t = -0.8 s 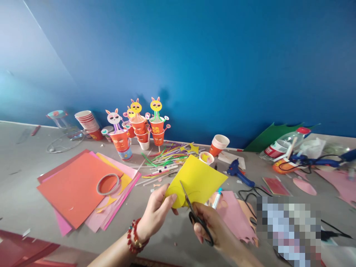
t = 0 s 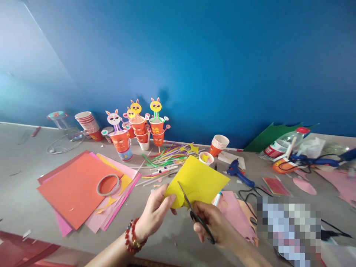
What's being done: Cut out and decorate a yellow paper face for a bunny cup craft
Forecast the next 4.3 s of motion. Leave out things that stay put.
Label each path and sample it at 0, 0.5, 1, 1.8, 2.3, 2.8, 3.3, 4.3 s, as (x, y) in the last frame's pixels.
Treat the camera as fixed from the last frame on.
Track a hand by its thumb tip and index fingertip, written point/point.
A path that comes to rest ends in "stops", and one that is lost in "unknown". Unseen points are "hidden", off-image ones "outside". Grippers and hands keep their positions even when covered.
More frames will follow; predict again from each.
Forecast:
yellow paper sheet: (199, 182) (198, 182) (196, 183) (195, 189) (195, 187) (196, 188) (199, 189) (200, 194)
left hand: (176, 193)/(177, 201) (175, 193)/(178, 201) (176, 193)/(179, 202) (182, 199)/(181, 209) (179, 199)/(180, 208) (180, 198)/(180, 207) (177, 195)/(176, 203) (178, 196)/(180, 200)

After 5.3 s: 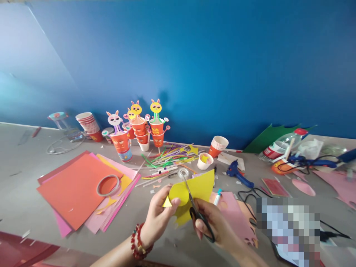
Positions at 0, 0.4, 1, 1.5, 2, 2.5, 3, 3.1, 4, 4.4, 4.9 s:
yellow paper sheet: (197, 191) (193, 194) (193, 195) (190, 198) (188, 202) (187, 203) (187, 203) (187, 204) (185, 206) (183, 208) (178, 219)
left hand: (177, 198)/(179, 199) (172, 198)/(171, 188) (174, 195)/(172, 203) (172, 195)/(171, 201) (174, 195)/(174, 200) (175, 195)/(174, 204) (174, 196)/(176, 199) (175, 196)/(176, 198) (176, 196)/(175, 202) (176, 195)/(177, 200) (175, 194)/(176, 198)
right hand: (198, 221)/(199, 219) (195, 223)/(195, 218) (195, 224)/(197, 220) (197, 225)/(198, 221) (193, 224)/(199, 220) (196, 224)/(199, 219) (193, 224)/(201, 221) (193, 225)/(202, 220) (190, 225)/(205, 219) (191, 225)/(206, 219) (194, 226)/(200, 221)

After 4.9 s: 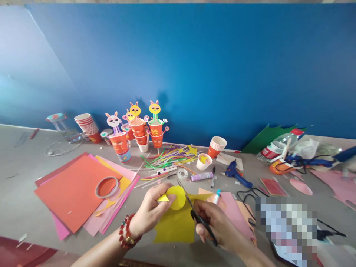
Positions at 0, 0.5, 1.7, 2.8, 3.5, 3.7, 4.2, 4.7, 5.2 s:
yellow paper sheet: (177, 220) (176, 222) (171, 229) (173, 230) (171, 231) (170, 231) (168, 233) (163, 236) (163, 236)
right hand: (193, 227)/(199, 222) (192, 225)/(199, 221) (193, 229)/(202, 221) (197, 228)/(201, 221) (201, 229)/(203, 222) (200, 229)/(204, 222) (196, 227)/(204, 220) (192, 224)/(199, 221) (197, 226)/(201, 221)

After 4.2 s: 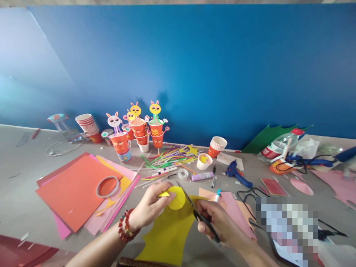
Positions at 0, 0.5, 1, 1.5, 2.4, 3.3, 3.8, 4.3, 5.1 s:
yellow paper sheet: (168, 232) (164, 235) (164, 235) (163, 234) (164, 233) (156, 218) (152, 215) stops
yellow paper circle: (176, 198) (177, 200) (177, 200) (176, 199) (176, 199) (155, 186) hidden hidden (177, 201)
black-handled scissors: (196, 211) (193, 210) (194, 210) (195, 210) (196, 211) (191, 224) (184, 219) (185, 222) (190, 211)
left hand: (174, 191)/(170, 200) (176, 194)/(172, 202) (176, 194)/(175, 201) (175, 193)/(172, 200) (174, 193)/(172, 200) (156, 184)/(157, 184) (144, 184)/(144, 188) (136, 195)/(140, 189) (173, 204)/(179, 197)
right hand: (196, 226)/(204, 220) (192, 222)/(199, 220) (198, 225)/(201, 220) (190, 225)/(203, 220) (194, 228)/(205, 221) (182, 228)/(197, 231) (184, 226)/(191, 224) (185, 228)/(193, 228) (190, 216)/(194, 215)

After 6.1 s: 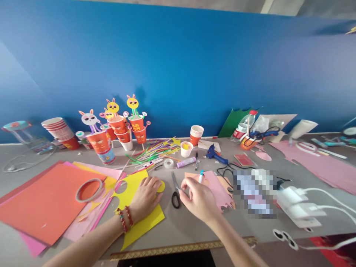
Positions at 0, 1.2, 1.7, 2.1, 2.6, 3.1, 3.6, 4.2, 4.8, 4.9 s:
pink paper sheet with holes: (215, 189) (215, 189) (215, 189) (215, 189) (215, 189) (212, 194) (212, 193) (230, 202) (217, 196) (216, 195)
peach paper scrap with cutouts: (192, 178) (192, 178) (192, 178) (192, 178) (192, 178) (192, 178) (196, 179) (203, 180) (199, 179) (198, 178)
white marker with blue cap: (201, 177) (201, 177) (201, 177) (201, 177) (201, 177) (198, 181) (200, 172) (201, 169) (198, 168) (198, 168)

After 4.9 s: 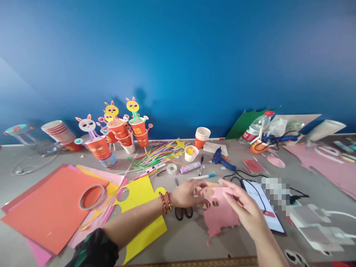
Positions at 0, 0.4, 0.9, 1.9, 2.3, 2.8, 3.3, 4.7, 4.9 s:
black-handled scissors: (182, 209) (182, 209) (182, 209) (182, 203) (182, 201) (187, 204) hidden (204, 196) (206, 198)
pink paper sheet with holes: (222, 211) (212, 205) (205, 212) (171, 227) (162, 216) (163, 220) (178, 220) (190, 207) (187, 207)
peach paper scrap with cutouts: (204, 194) hidden hidden (215, 198) stops
left hand: (207, 202)/(208, 189) (193, 177)/(204, 188) (184, 183)/(186, 182) (173, 196)/(171, 199) (163, 199)/(158, 206) (166, 198)/(162, 203) (179, 208)/(177, 219) (171, 197)/(169, 203) (165, 192)/(166, 197)
right hand: (225, 192)/(220, 180) (217, 184)/(212, 173) (211, 178)/(209, 168) (180, 191)/(175, 185) (184, 207)/(187, 206) (189, 210)/(191, 212) unknown

